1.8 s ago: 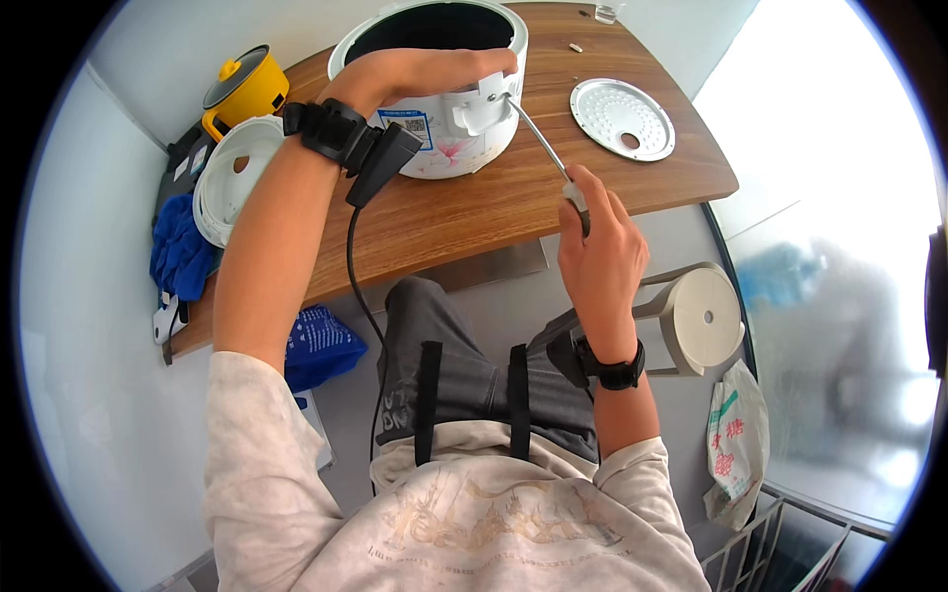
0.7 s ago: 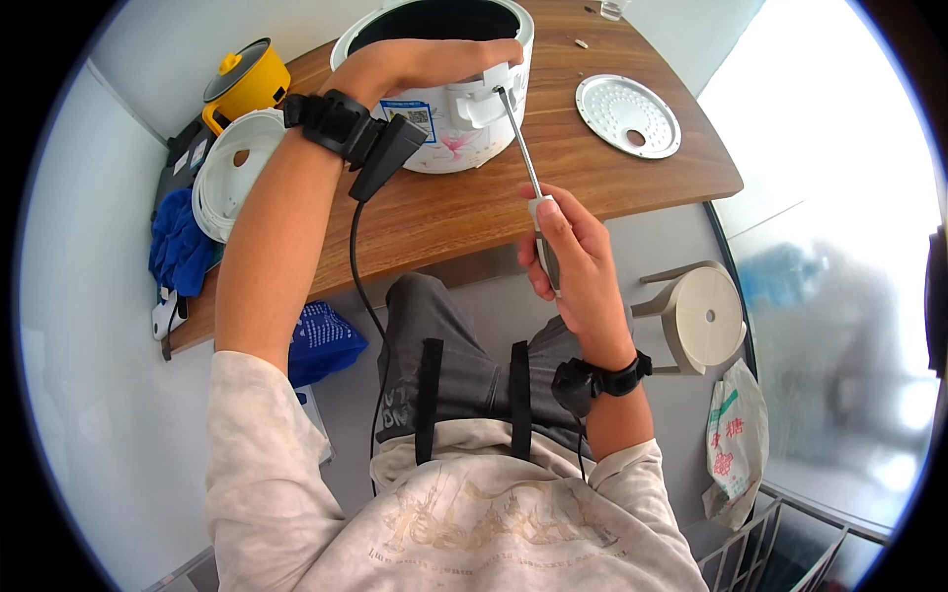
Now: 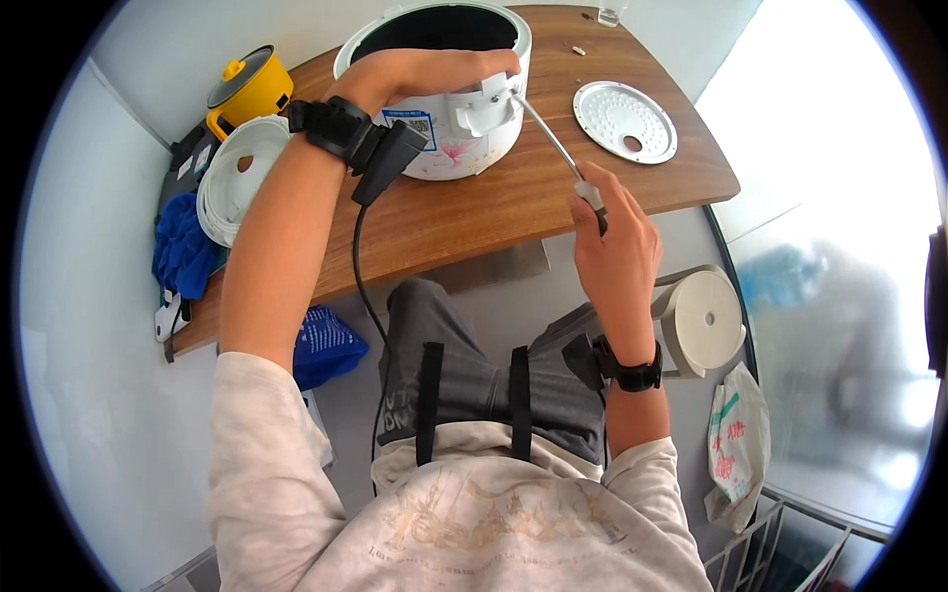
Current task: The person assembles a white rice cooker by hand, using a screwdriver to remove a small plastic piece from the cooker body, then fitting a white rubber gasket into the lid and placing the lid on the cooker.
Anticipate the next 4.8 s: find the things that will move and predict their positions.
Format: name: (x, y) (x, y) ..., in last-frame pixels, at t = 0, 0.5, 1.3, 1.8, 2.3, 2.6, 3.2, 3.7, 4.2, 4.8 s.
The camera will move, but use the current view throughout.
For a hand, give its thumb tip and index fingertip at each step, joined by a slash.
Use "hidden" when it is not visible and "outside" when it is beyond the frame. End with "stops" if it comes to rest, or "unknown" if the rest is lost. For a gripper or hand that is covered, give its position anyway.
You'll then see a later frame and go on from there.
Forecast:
gray-handled screwdriver: (581, 182) (538, 206) (560, 176) (543, 204) (547, 202) (541, 204) (555, 193) (592, 187) (538, 108) (534, 107)
right hand: (583, 198)/(584, 168) (547, 202)/(519, 199) (568, 210)/(564, 165) (543, 218)/(533, 192) (534, 217)/(540, 197) (531, 220)/(536, 199) (555, 220)/(558, 184) (550, 188)/(560, 184) (498, 101)/(511, 115) (499, 107)/(514, 109)

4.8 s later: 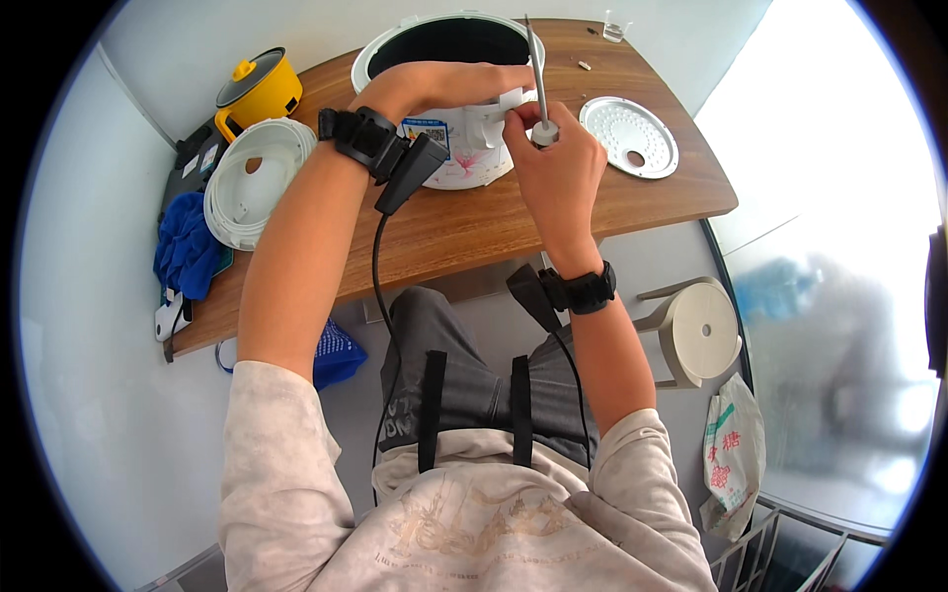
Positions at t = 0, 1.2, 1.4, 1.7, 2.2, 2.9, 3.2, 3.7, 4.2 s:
gray-handled screwdriver: (544, 121) (537, 125) (541, 128) (543, 127) (530, 125) (552, 153) (551, 126) (556, 133) (581, 182)
left hand: (528, 84)/(516, 89) (537, 86)/(515, 93) (530, 84)/(514, 85) (528, 85)/(515, 85) (534, 86)/(518, 92) (524, 82)/(512, 75) (523, 85)/(515, 80) (516, 86)/(519, 77) (544, 88)/(520, 70)
right hand: (510, 120)/(524, 123) (511, 122)/(522, 116) (511, 121)/(524, 118) (512, 120)/(526, 124) (510, 121)/(523, 115) (512, 135)/(517, 149) (512, 114)/(521, 126) (527, 136)/(535, 140) (567, 192)/(572, 191)

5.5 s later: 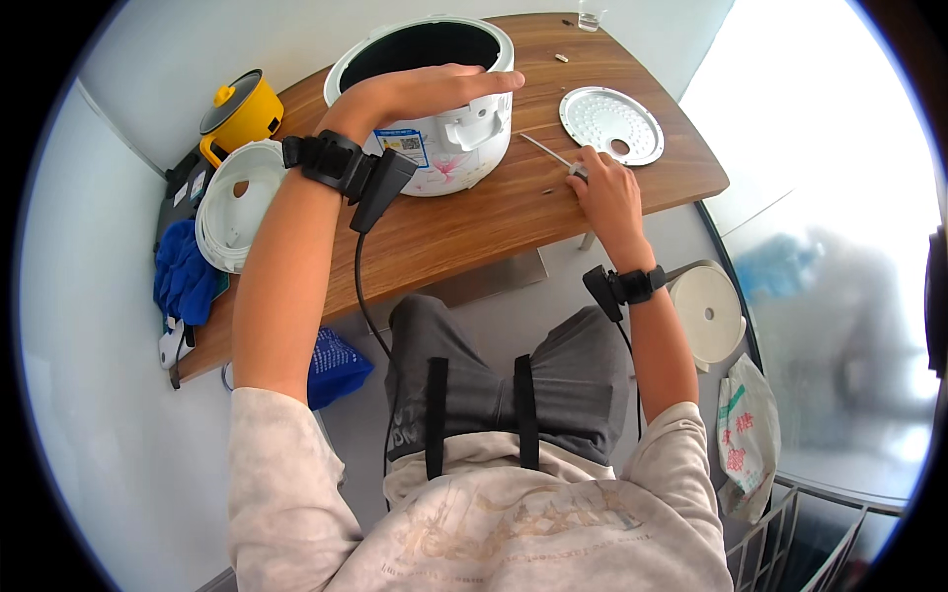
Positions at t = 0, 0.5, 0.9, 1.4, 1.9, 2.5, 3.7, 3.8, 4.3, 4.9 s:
white rice cooker body: (425, 112) (424, 110) (422, 110) (429, 111) (432, 110) (432, 109) (435, 75) (440, 72) (444, 62) (447, 53)
small white plastic hinge cover: (474, 124) (475, 120) (480, 120) (496, 137) (495, 224) (496, 208) (496, 208) (496, 208) (494, 189) (502, 133)
left hand: (527, 88)/(489, 95) (519, 66)/(487, 69) (519, 68)/(482, 67) (517, 67)/(487, 91) (515, 69)/(482, 97) (510, 97)/(482, 88) (498, 56)/(476, 44) (501, 53)/(479, 42) (505, 39)/(489, 27) (511, 27)/(494, 20)
right hand: (572, 174)/(585, 159) (444, 147)/(511, 90) (450, 149)/(515, 98) (481, 161)/(507, 124) (483, 254)/(513, 205) (497, 236)/(505, 197) (543, 191)/(543, 188) (543, 183)/(543, 180) (490, 212)/(483, 198) (499, 130)/(494, 124)

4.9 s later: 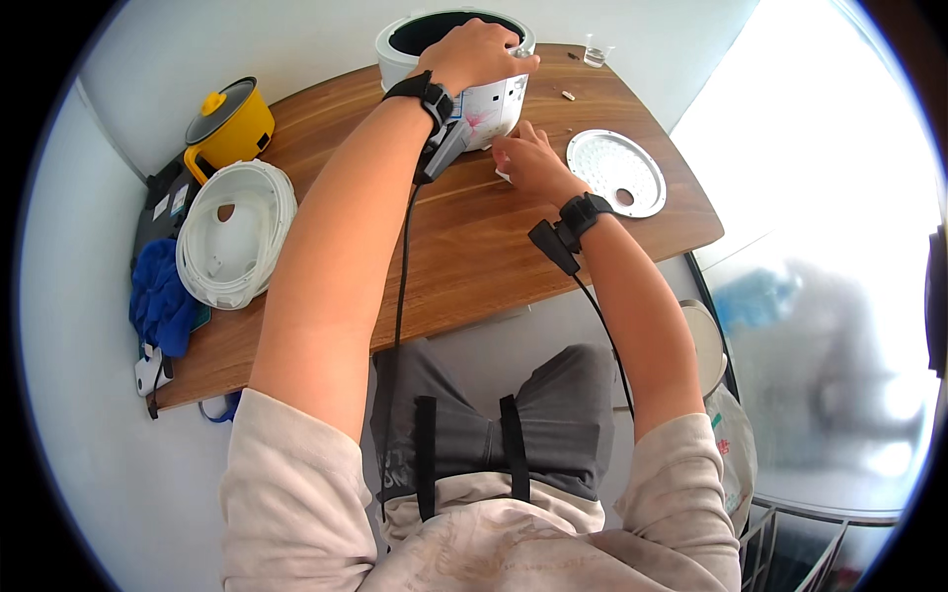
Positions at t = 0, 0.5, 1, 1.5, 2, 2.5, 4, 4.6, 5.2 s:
small white plastic hinge cover: (505, 172) (504, 165) (505, 160) (505, 156) (521, 156) stops
translucent white rubber gasket: (235, 237) (235, 237) (235, 237) (235, 237) (235, 237) (235, 237) (236, 239) (219, 272) (233, 274)
white plastic lid ring: (239, 234) (239, 234) (239, 234) (239, 234) (239, 234) (239, 234) (239, 234) (254, 245) (260, 255)
left hand: (531, 63)/(511, 52) (533, 56)/(522, 33) (465, 176)/(472, 147) (454, 272)/(450, 229) (294, 337)/(292, 320) (262, 284)/(250, 259) (246, 304)/(234, 298) (187, 307)/(188, 300) (233, 330)/(227, 321)
right hand: (503, 168)/(498, 161) (502, 157)/(496, 149) (497, 145)/(504, 142) (512, 155)/(517, 142) (582, 231)/(588, 205) (598, 220)/(594, 196) (598, 232)/(597, 206) stops

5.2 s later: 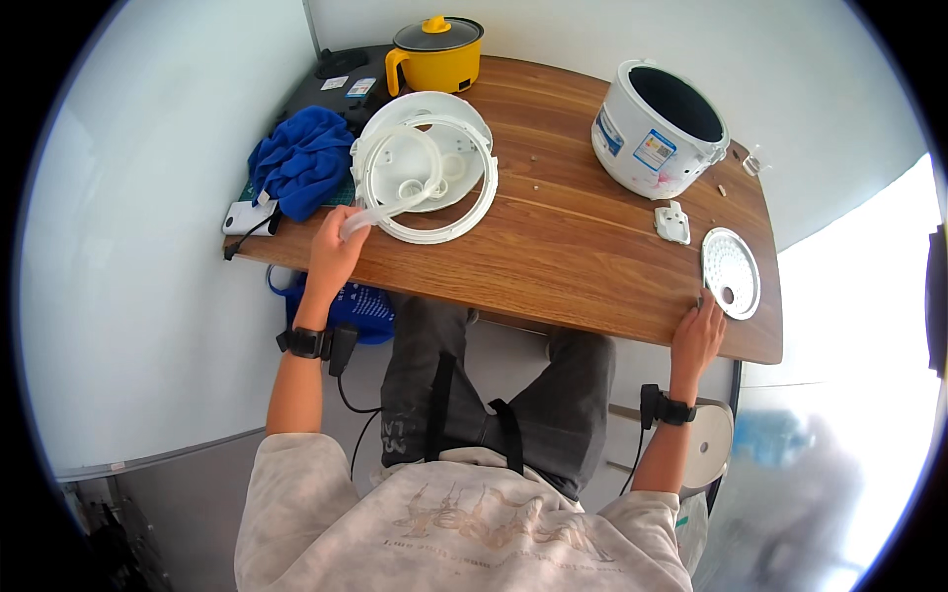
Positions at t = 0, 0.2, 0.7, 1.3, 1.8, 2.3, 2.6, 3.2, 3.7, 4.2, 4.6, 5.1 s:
translucent white rubber gasket: (391, 181) (405, 200) (407, 195) (403, 189) (532, 276) (525, 256) (530, 259) (528, 264) (541, 310) (565, 277) (565, 277) (550, 277)
white plastic lid ring: (428, 179) (433, 188) (433, 189) (430, 176) (562, 285) (553, 270) (554, 270) (560, 269) stops
left hand: (368, 227)/(363, 216) (385, 259)/(380, 226) (423, 272)/(423, 226) (411, 245)/(422, 232) (497, 336)/(522, 335) (507, 320)/(531, 307) (515, 323)/(537, 308) (460, 252)/(496, 257) (478, 248)/(508, 278) (480, 291)/(483, 279) (485, 279)/(495, 263) (511, 241)/(509, 227)
right hand: (696, 311)/(705, 291) (697, 311)/(704, 290) (695, 312)/(704, 290) (694, 312)/(703, 290) (693, 311)/(708, 289) (650, 304)/(662, 283) (614, 306)/(621, 288) (611, 316)/(622, 291) (611, 327)/(598, 310) (634, 321)/(642, 310) (644, 307)/(643, 297) (610, 273)/(614, 256)

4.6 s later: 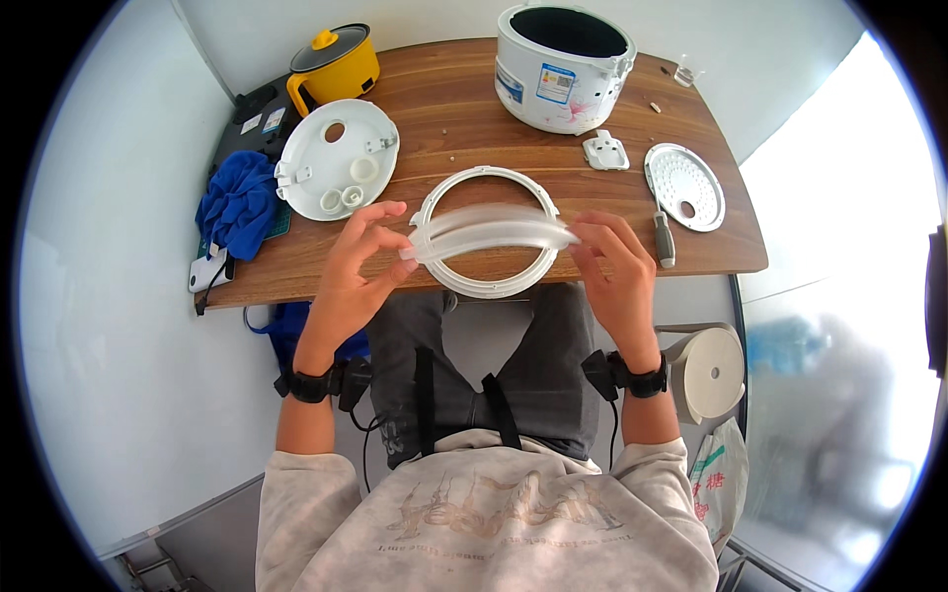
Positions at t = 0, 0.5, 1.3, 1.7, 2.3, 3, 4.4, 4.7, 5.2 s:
translucent white rubber gasket: (489, 235) (486, 240) (484, 231) (489, 247) (486, 214) (485, 218) (487, 242) stops
white plastic lid ring: (487, 232) (487, 232) (483, 213) (484, 212) (483, 212) (485, 211) (487, 236) stops
left hand: (408, 261)/(411, 242) (432, 217)/(430, 204) (427, 206)/(430, 194) (420, 209)/(424, 198) (445, 194)/(443, 176) (434, 198)/(437, 177) (439, 205)/(431, 203) (440, 199)/(430, 197) (449, 202)/(436, 189)
right hand: (579, 243)/(573, 232) (543, 218)/(546, 201) (540, 210)/(541, 214) (553, 226)/(550, 228) (526, 178)/(538, 189) (530, 184)/(539, 187) (534, 206)/(544, 196) (533, 200)/(543, 194) (526, 194)/(538, 194)

